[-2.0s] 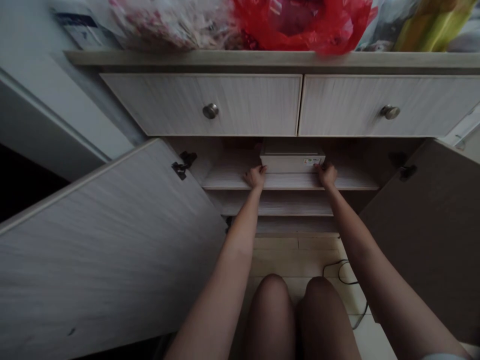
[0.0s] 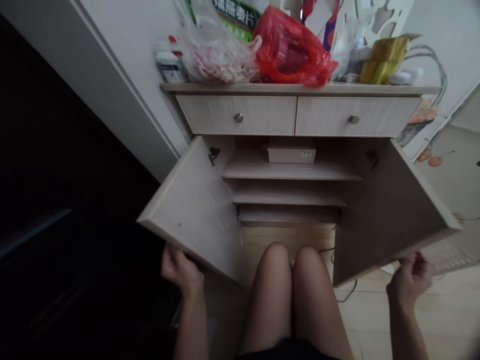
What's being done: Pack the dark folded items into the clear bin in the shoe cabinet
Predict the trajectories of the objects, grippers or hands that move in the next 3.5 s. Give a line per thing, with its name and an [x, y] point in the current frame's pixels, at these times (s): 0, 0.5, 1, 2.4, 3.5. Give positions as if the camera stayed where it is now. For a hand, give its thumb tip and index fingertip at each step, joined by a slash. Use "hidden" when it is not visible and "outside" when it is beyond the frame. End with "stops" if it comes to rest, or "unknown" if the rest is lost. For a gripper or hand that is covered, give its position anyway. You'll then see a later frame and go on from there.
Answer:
light wood left cabinet door: [199, 212] [245, 188] [248, 181] stops
light wood right cabinet door: [386, 213] [343, 189] [335, 183] [339, 185] [333, 183]
left hand: [176, 244]/[178, 236] [271, 196]/[272, 196] [284, 177]/[285, 178] [263, 174]/[262, 160] [287, 167]/[285, 161]
right hand: [409, 254]/[407, 247] [313, 197]/[315, 201] [299, 176]/[299, 180] [321, 180]/[323, 155] [295, 163]/[295, 163]

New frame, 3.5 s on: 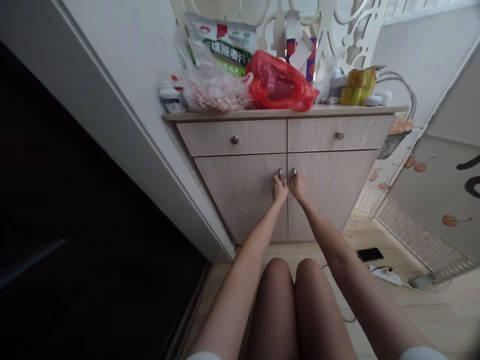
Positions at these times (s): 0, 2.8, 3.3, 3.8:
white cardboard shoe box: hidden [289, 167] [276, 171] [246, 178]
light wood left cabinet door: [245, 197] [167, 225] stops
light wood right cabinet door: [329, 194] [360, 202] stops
left hand: [284, 181]/[281, 176] [276, 175]/[273, 164] [262, 181]/[261, 170] [231, 187]/[228, 178]
right hand: [291, 177]/[291, 177] [307, 172]/[309, 171] unknown

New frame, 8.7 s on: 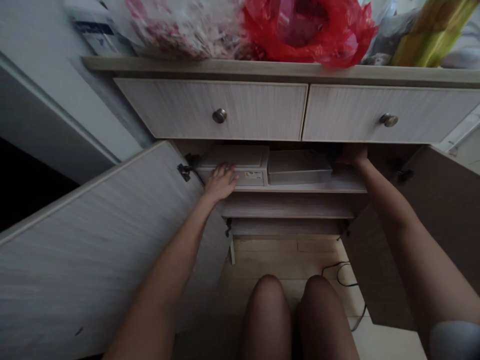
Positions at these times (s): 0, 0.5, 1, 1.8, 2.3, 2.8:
light wood left cabinet door: [113, 260] [113, 260] [113, 260] [113, 260] [150, 248] [179, 239]
light wood right cabinet door: [424, 240] [424, 240] [424, 240] [424, 240] [412, 237] [401, 235]
left hand: [236, 176]/[233, 166] [236, 176]/[234, 166] [236, 176]/[233, 166] [213, 195]/[207, 175] unknown

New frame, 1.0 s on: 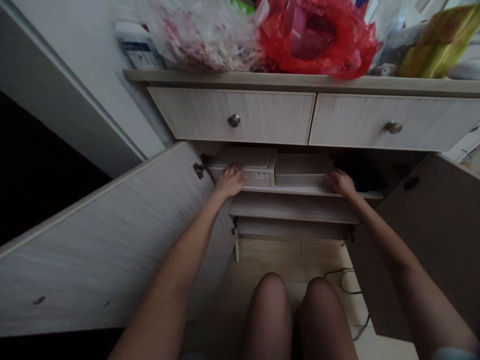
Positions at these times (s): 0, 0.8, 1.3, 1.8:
light wood left cabinet door: [120, 250] [120, 250] [161, 240] [192, 232]
light wood right cabinet door: [427, 245] [427, 245] [418, 244] [408, 244]
left hand: [245, 176]/[243, 167] [224, 193]/[220, 174] unknown
right hand: [328, 178]/[327, 177] [367, 209]/[374, 189] unknown

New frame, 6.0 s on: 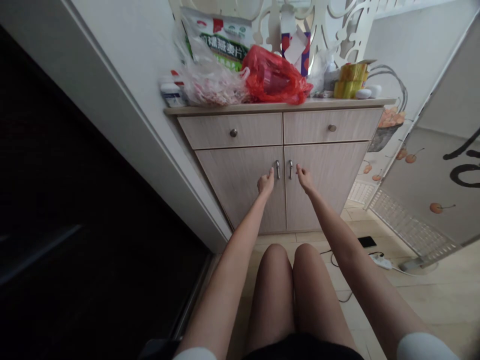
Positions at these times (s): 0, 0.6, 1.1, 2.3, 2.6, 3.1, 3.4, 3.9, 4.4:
light wood left cabinet door: [243, 189] [244, 194] [233, 200] [175, 216] stops
light wood right cabinet door: [324, 185] [325, 189] [339, 191] [391, 205] stops
clear plastic bin: hidden hidden [288, 165] [288, 165] [288, 165] [288, 166] [291, 168] [291, 219] [289, 238]
left hand: [273, 167]/[274, 180] [273, 185]/[273, 185] [238, 217]/[237, 215] [146, 253]/[138, 246] [259, 180]/[260, 181] [269, 170]/[271, 174] [271, 175]/[273, 178] [258, 242]/[266, 241] [259, 250]/[260, 244]
right hand: [297, 163]/[294, 174] [297, 181]/[297, 181] [342, 211]/[340, 209] unknown

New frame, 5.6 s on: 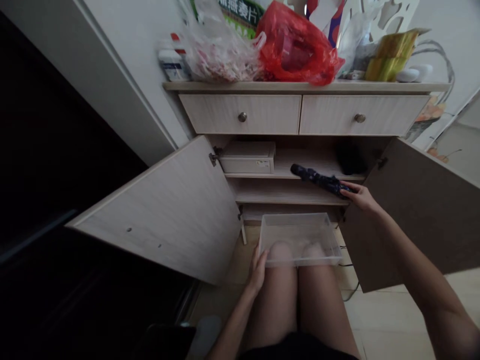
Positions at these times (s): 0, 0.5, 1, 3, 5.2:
navy patterned folded umbrella: [324, 182] [297, 228] stops
dark blue folded umbrella: [345, 158] [345, 158] [345, 158] [295, 238] [297, 247]
black folded umbrella: [356, 158] [356, 158] [356, 158] [356, 158] [302, 236]
right hand: [337, 190]/[337, 183] [311, 231]/[307, 223] unknown

